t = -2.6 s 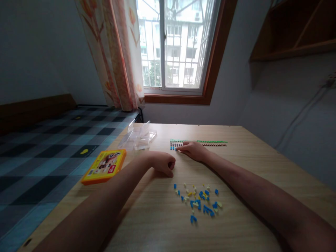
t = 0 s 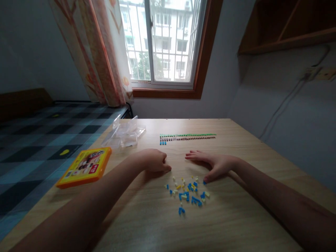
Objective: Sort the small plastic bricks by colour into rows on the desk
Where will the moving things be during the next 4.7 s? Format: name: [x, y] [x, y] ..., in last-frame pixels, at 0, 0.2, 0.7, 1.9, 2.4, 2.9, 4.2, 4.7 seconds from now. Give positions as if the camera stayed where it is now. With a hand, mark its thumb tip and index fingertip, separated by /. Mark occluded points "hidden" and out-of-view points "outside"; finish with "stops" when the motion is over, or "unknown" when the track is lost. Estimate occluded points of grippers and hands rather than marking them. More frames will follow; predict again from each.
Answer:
small blue brick: [205, 183] [201, 178] hidden [192, 165] [188, 165] [182, 163] stops
small blue brick: [195, 183] [195, 183] [195, 183] [195, 183] [195, 183] [196, 184] [190, 160] [187, 166]
right hand: [206, 183]/[187, 159] [202, 177]/[188, 158] [192, 163]/[188, 164] [195, 166]/[192, 169] [190, 165]/[189, 166] [198, 182]/[196, 183] [193, 160]/[191, 162] [190, 168]/[188, 168]

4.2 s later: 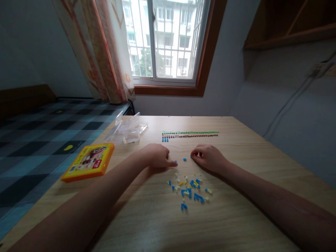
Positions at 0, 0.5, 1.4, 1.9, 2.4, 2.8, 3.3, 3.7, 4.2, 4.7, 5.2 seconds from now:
small blue brick: [192, 157] [189, 162] [189, 162] [189, 162] [187, 162] stops
small blue brick: hidden hidden [197, 184] [194, 160] [189, 159] stops
small blue brick: hidden hidden hidden hidden hidden [191, 182] [192, 183] [190, 180] [187, 176] stops
right hand: [195, 157]/[192, 159] [192, 165]/[190, 165] [202, 182]/[198, 184] [197, 160]/[196, 160] [191, 162]/[190, 163] [194, 173]/[192, 174] [195, 183]/[191, 183] [191, 180]/[190, 182] [195, 161]/[190, 162] [193, 162]/[186, 148] [187, 169]/[178, 159]

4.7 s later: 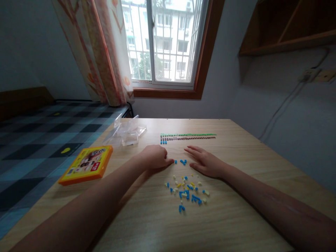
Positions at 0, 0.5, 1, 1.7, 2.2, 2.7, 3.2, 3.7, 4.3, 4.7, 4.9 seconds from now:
small blue brick: [182, 161] [182, 161] [182, 161] [182, 161] [182, 161] [182, 161] [181, 161] [173, 145] [171, 143] stops
small blue brick: [176, 162] [175, 162] [172, 148] [168, 144] stops
left hand: [175, 161]/[162, 163] [175, 161]/[161, 164] [171, 162]/[161, 165] [168, 160]/[160, 166] stops
right hand: [191, 164]/[184, 151] [185, 171]/[176, 162] [174, 147]/[172, 149] [170, 144]/[168, 145] [170, 144]/[168, 144] [174, 144]/[172, 146] [182, 160]/[180, 161] [174, 144]/[173, 145] [174, 145]/[172, 148] [173, 145]/[170, 146] [173, 144]/[170, 145]

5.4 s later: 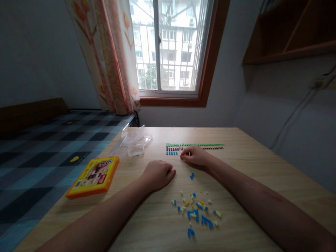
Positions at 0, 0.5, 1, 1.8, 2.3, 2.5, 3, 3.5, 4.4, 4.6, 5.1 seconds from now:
small blue brick: [192, 177] [192, 177] [192, 177] [192, 177] [192, 177] [192, 177] [192, 177] [192, 177] [183, 153] stops
small blue brick: [193, 174] [192, 173] [183, 154] [179, 153] stops
right hand: [183, 158]/[181, 159] [193, 173]/[194, 170] [185, 153]/[182, 155] [182, 154]/[179, 155] [184, 154]/[180, 154] [183, 155]/[178, 154] [183, 152]/[178, 152] [193, 179]/[192, 175] [183, 153]/[183, 154] stops

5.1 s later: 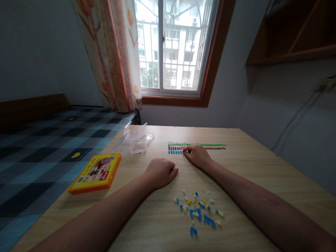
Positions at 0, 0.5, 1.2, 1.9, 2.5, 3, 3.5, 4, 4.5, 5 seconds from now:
small blue brick: [196, 194] [196, 194] [196, 194] [196, 193] [191, 184] stops
small blue brick: hidden hidden hidden hidden hidden [210, 220] [211, 217] [209, 214] [206, 195] [201, 173]
left hand: [176, 169]/[169, 175] [177, 170]/[169, 175] [176, 176]/[168, 177] [174, 193]/[165, 185] [175, 195]/[165, 185] [176, 203]/[167, 185] stops
right hand: [184, 152]/[182, 152] [185, 152]/[183, 152] [191, 169]/[187, 168] [202, 190]/[198, 194] [199, 184]/[191, 185] [205, 179]/[200, 182] [215, 216]/[212, 220] [214, 215]/[216, 221] [211, 195]/[209, 199] [203, 173]/[201, 174]

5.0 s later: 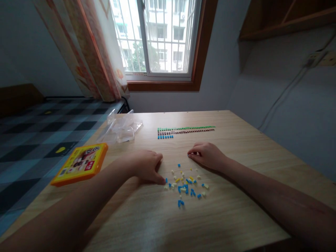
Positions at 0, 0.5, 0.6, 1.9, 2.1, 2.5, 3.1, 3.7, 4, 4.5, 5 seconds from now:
small blue brick: [190, 155] [190, 155] [190, 154] [182, 146] [176, 139] stops
left hand: [166, 184]/[156, 169] [165, 182]/[156, 169] [165, 181]/[156, 169] [161, 177]/[154, 168] stops
right hand: [191, 155]/[189, 156] [192, 154]/[189, 155] [192, 153]/[189, 153] [186, 148]/[182, 148] [179, 140]/[176, 141] [177, 138]/[174, 139] stops

